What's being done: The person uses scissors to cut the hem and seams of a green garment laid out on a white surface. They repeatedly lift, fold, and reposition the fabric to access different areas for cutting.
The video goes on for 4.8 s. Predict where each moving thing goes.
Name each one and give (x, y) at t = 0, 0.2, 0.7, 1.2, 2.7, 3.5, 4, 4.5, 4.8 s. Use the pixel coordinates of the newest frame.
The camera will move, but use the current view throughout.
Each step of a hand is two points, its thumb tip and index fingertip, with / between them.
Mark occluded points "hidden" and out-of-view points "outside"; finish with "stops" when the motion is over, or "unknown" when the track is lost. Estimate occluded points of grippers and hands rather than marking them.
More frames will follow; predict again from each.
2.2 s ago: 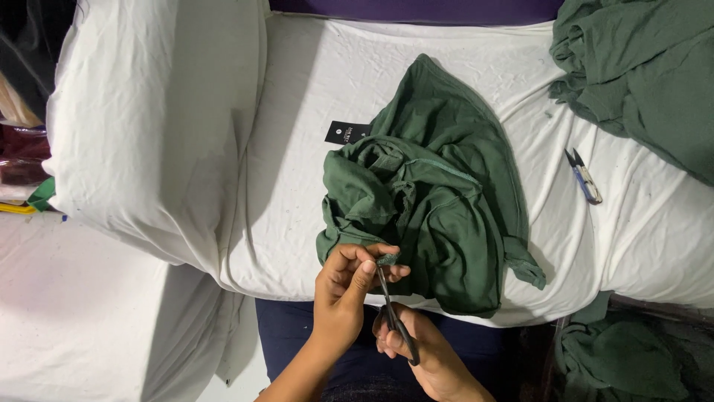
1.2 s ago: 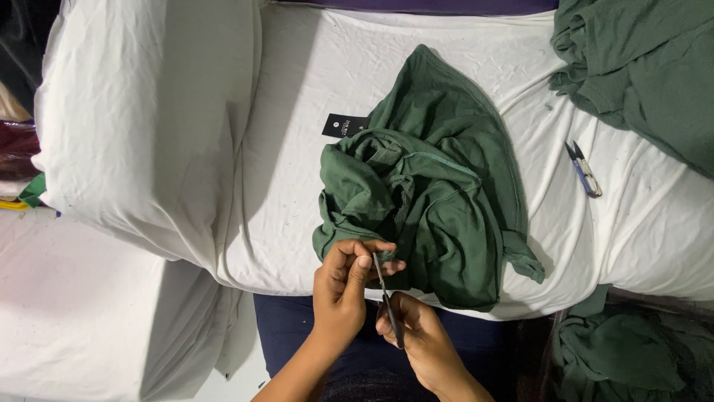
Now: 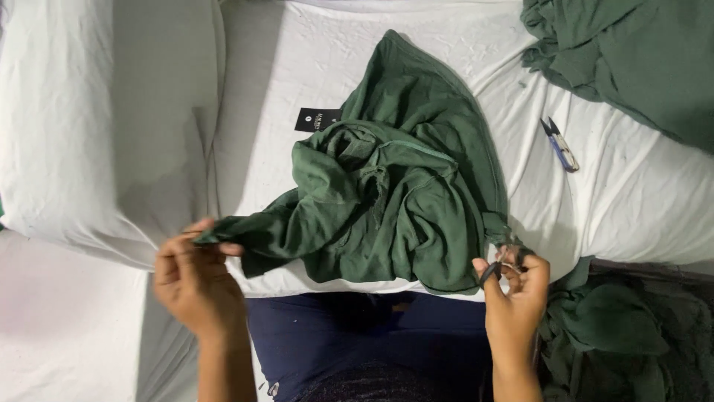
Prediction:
green shirt with black tag: (396, 179) (396, 180) (396, 178) (398, 179) (400, 178) (393, 176) (381, 171) (388, 167) (388, 167)
black-handled scissors: (501, 262) (475, 257) (438, 268) (410, 306) (372, 282) (535, 252) (521, 253) (601, 262) (595, 246)
left hand: (181, 241)/(199, 246) (192, 229)/(212, 234) (364, 230)/(363, 211) (357, 218)/(359, 220) (352, 238)/(354, 246) (322, 160)/(315, 160) (436, 301)/(443, 256) (241, 192)/(227, 169) (235, 203)/(227, 186)
right hand: (480, 264)/(509, 254) (458, 270)/(487, 256) (424, 275)/(448, 258) (391, 310)/(398, 304) (363, 293)/(378, 303) (512, 250)/(541, 253) (501, 254)/(524, 248) (570, 270)/(594, 265) (581, 247)/(593, 247)

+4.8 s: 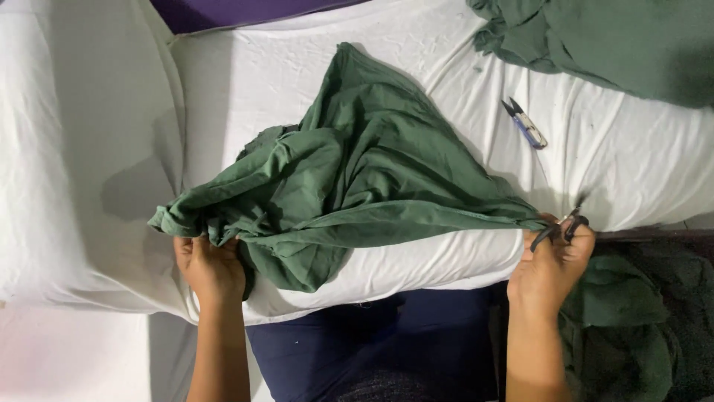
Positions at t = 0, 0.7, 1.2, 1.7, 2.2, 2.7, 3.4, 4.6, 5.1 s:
green shirt with black tag: (346, 179) (357, 168) (351, 177) (341, 166) (337, 178) (324, 179) (323, 179) (334, 180) (331, 179)
black-handled scissors: (564, 223) (326, 186) (394, 271) (350, 191) (370, 253) (453, 226) (353, 221) (400, 218) (397, 231)
left hand: (208, 237)/(197, 222) (228, 225)/(216, 217) (236, 235)/(217, 222) (226, 241)/(208, 220) (200, 233)/(205, 223) (210, 239)/(208, 218) (241, 278)/(202, 220) (278, 240)/(276, 228) (279, 246)/(279, 246)
right hand: (551, 226)/(562, 224) (327, 204)/(339, 180) (371, 289)/(390, 272) (336, 198)/(355, 184) (343, 270)/(365, 248) (422, 226)/(450, 217) (333, 232)/(353, 211) (377, 232)/(396, 218) (376, 236)/(397, 221)

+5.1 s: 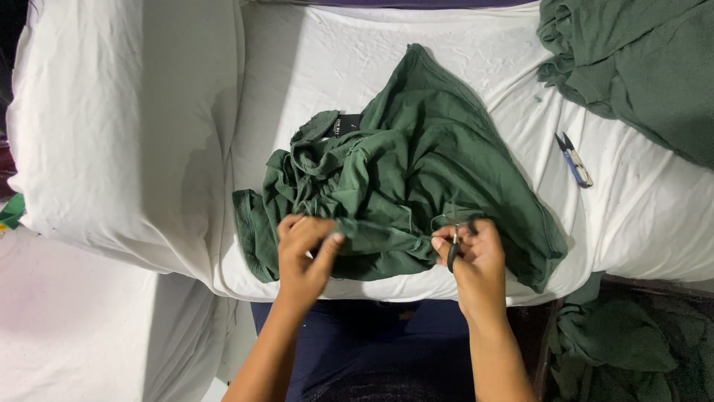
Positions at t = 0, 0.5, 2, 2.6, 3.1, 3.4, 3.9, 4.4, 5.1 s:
green shirt with black tag: (404, 176) (403, 182) (405, 180) (356, 102) (382, 169) (374, 173) (370, 173) (370, 179) (356, 180)
black-handled scissors: (455, 240) (432, 289) (477, 228) (623, 103) (508, 242) (496, 254) (492, 265) (511, 225) (464, 300)
left hand: (342, 232)/(342, 232) (392, 304)/(382, 284) (410, 266)/(387, 199) outside (237, 192)/(226, 171) (238, 217)/(208, 182) (295, 235)/(303, 230) (299, 222)/(298, 215) (358, 269)/(365, 284)
right hand: (433, 241)/(456, 231) (406, 296)/(430, 279) (455, 240)/(488, 225) (587, 100)/(639, 100) (488, 240)/(509, 244) (478, 248)/(502, 249) (469, 260)/(486, 253) (501, 237)/(527, 226) (436, 303)/(458, 294)

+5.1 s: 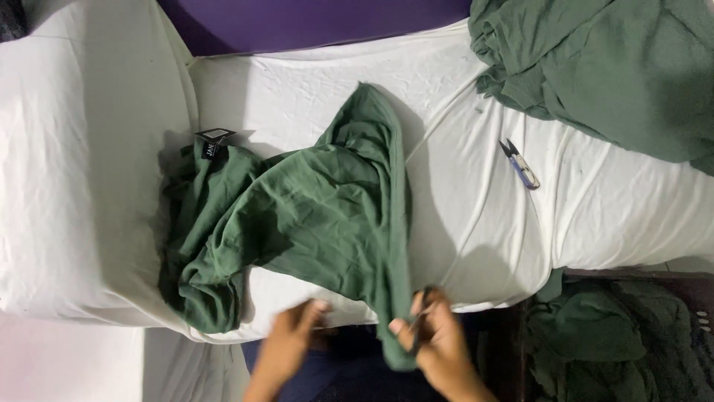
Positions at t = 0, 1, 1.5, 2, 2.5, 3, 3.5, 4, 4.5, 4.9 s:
green shirt with black tag: (307, 218) (325, 260) (362, 209) (343, 225) (342, 216) (325, 194) (328, 196) (336, 201) (330, 203) (326, 205)
black-handled scissors: (421, 318) (541, 211) (635, 71) (495, 189) (429, 262) (478, 216) (499, 238) (526, 236) (523, 240) (525, 251)
left hand: (321, 301)/(333, 313) (253, 354)/(259, 318) (180, 198)/(184, 184) (237, 258)/(259, 249) (305, 313)/(298, 270) (236, 250)/(195, 205) (216, 294)/(179, 266) (173, 270)/(186, 276) (189, 289)/(194, 287) (188, 322)/(205, 304)
right hand: (395, 324)/(415, 313) (455, 231)/(457, 211) (567, 76)/(600, 66) (449, 198)/(470, 196) (407, 265)/(429, 247) (443, 206)/(479, 202) (460, 240)/(490, 229) (500, 223)/(525, 230) (499, 227)/(519, 236) (498, 256)/(523, 249)

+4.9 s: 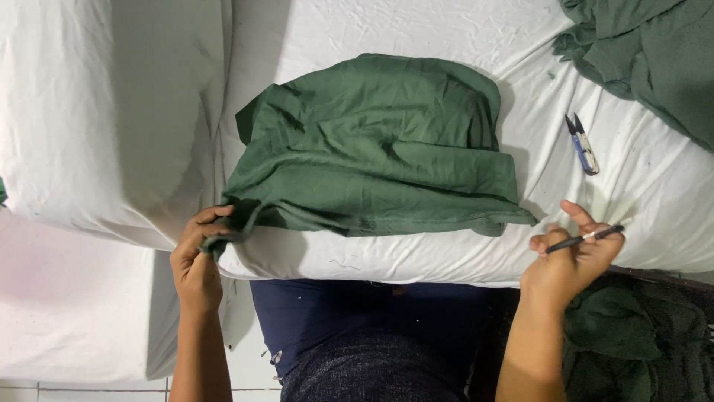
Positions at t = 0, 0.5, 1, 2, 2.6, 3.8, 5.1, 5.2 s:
green shirt with black tag: (374, 151) (378, 150) (364, 153) (371, 161) (363, 167) (348, 162) (343, 147) (342, 146)
black-handled scissors: (587, 237) (421, 245) (413, 240) (432, 269) (403, 312) (502, 199) (492, 227) (499, 230)
left hand: (214, 251)/(233, 236) (273, 249)/(278, 236) (341, 225)/(348, 215) (233, 249)/(232, 245) (412, 289)/(415, 249) (147, 276)/(118, 258) (307, 223)/(308, 205) (300, 219)/(299, 212)
right hand: (552, 237)/(586, 234) (418, 233)/(428, 227) (403, 229)/(428, 229) (424, 258)/(442, 259) (397, 300)/(413, 292) (479, 197)/(510, 186) (457, 233)/(501, 200) (465, 229)/(512, 196)

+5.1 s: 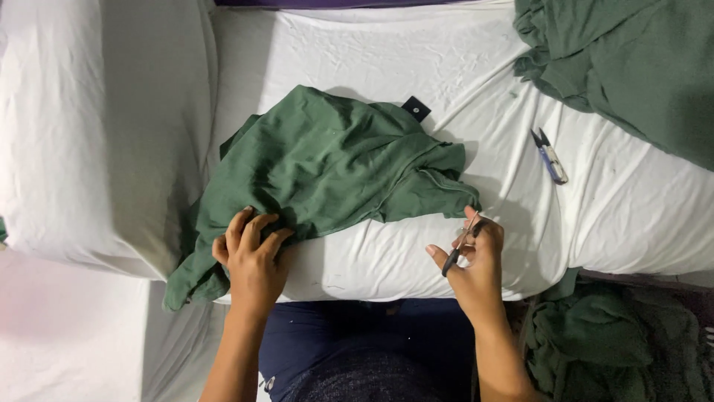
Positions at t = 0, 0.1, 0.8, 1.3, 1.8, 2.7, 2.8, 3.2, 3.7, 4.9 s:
green shirt with black tag: (318, 173) (317, 173) (323, 191) (295, 196) (282, 211) (329, 202) (332, 201) (335, 193) (335, 192) (339, 188)
black-handled scissors: (463, 240) (469, 242) (460, 255) (370, 259) (384, 188) (487, 182) (490, 198) (471, 247) (432, 247) (393, 233)
left hand: (289, 246)/(287, 229) (281, 243)/(278, 235) (225, 278)/(231, 250) (364, 285)/(353, 224) (271, 277)/(283, 270) (273, 236)/(272, 261) (266, 236)/(268, 262) (276, 233)/(271, 214) (329, 241)/(315, 209) (351, 231)/(350, 227)
right hand: (431, 248)/(469, 214) (437, 243)/(478, 209) (451, 268)/(446, 251) (363, 263)/(373, 248) (360, 189)/(383, 185) (466, 174)/(490, 176) (463, 190)/(484, 188) (436, 252)/(469, 221) (406, 257)/(431, 266) (374, 238)/(397, 231)

